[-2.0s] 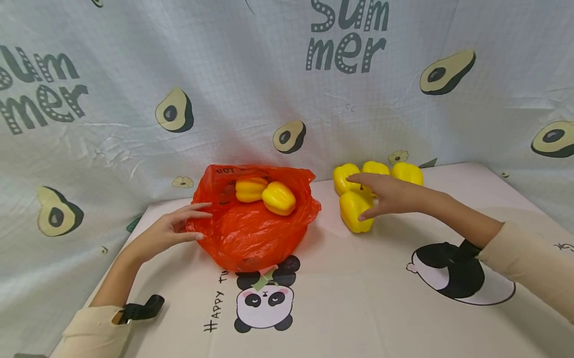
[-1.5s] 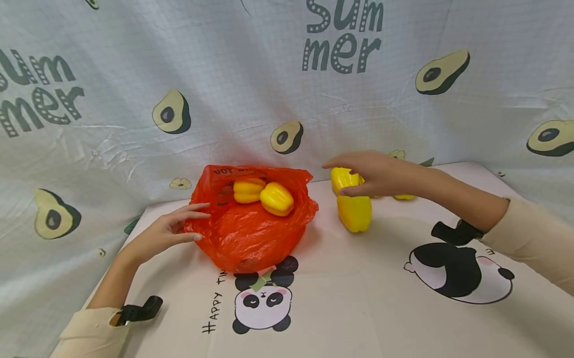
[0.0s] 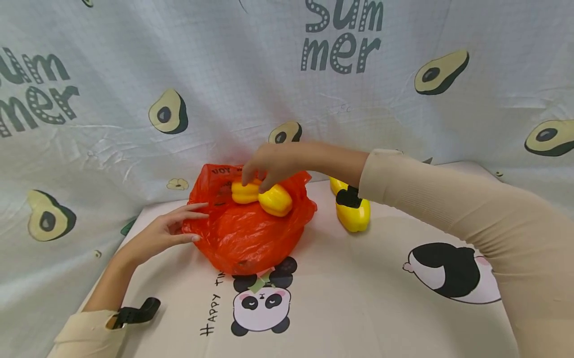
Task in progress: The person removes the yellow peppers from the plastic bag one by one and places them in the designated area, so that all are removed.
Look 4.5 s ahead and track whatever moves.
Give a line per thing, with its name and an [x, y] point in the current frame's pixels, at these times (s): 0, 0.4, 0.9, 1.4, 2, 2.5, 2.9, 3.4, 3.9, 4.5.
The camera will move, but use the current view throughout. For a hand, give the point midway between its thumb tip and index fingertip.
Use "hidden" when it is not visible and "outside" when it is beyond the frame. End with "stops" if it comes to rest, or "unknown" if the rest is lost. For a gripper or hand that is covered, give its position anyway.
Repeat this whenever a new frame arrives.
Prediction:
yellow bell pepper: [275, 201] [275, 201] [275, 201] [275, 201] [271, 200] [270, 197] [264, 188] [260, 192] [268, 191] [282, 193]
right hand: [249, 190] [241, 197] [233, 203] [252, 195] [263, 201] [261, 197] [256, 187] [252, 190] [260, 191] [273, 194]

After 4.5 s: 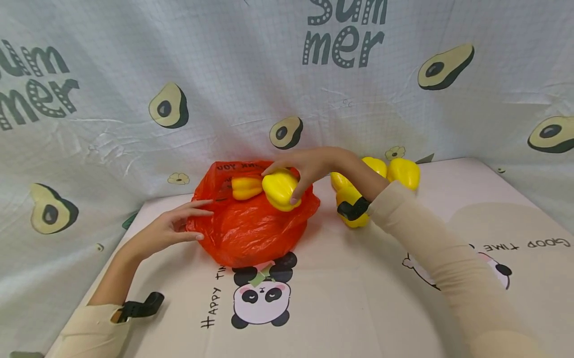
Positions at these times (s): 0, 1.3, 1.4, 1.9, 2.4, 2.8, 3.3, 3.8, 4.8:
yellow bell pepper: [282, 190] [352, 186] [356, 185] [377, 187] [388, 190] [390, 196] [395, 204] [398, 205] [391, 206]
right hand: [273, 190] [343, 186] [349, 185] [368, 183] [380, 188] [383, 194] [388, 202] [391, 203] [383, 204]

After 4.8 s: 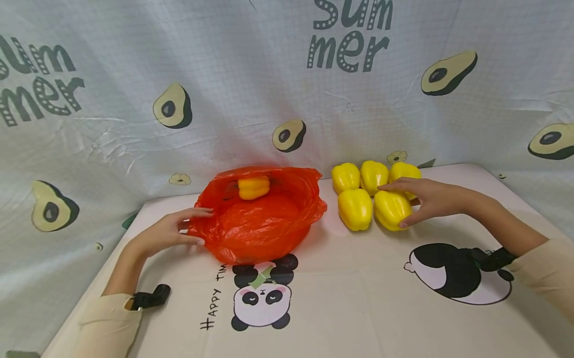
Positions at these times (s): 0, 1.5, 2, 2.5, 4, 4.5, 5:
right hand: [385, 209] [381, 206] [381, 206] [367, 191] [233, 192] [237, 186] [246, 183]

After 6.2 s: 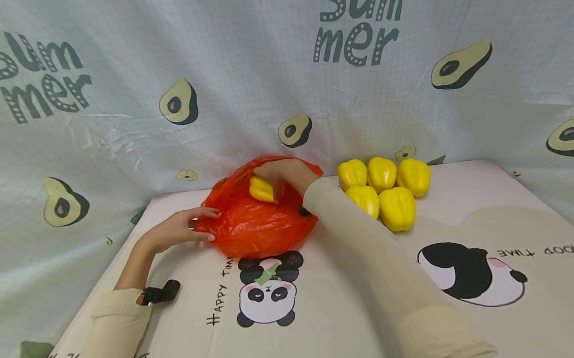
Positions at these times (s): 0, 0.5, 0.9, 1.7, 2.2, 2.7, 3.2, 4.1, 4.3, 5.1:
yellow bell pepper: [263, 189] [255, 198] [261, 197] [277, 192] [282, 191] [298, 187] [328, 187] [373, 193] [382, 196] [406, 197]
right hand: [260, 192] [249, 203] [255, 202] [270, 195] [275, 195] [292, 192] [321, 191] [365, 194] [374, 198] [396, 198]

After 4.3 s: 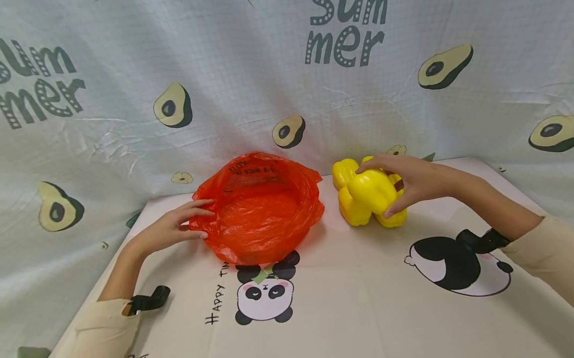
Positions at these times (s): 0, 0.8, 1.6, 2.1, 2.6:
yellow bell pepper: [373, 191] [396, 191] [429, 199] stops
right hand: [366, 194] [386, 194] [422, 201] [426, 200] [427, 199]

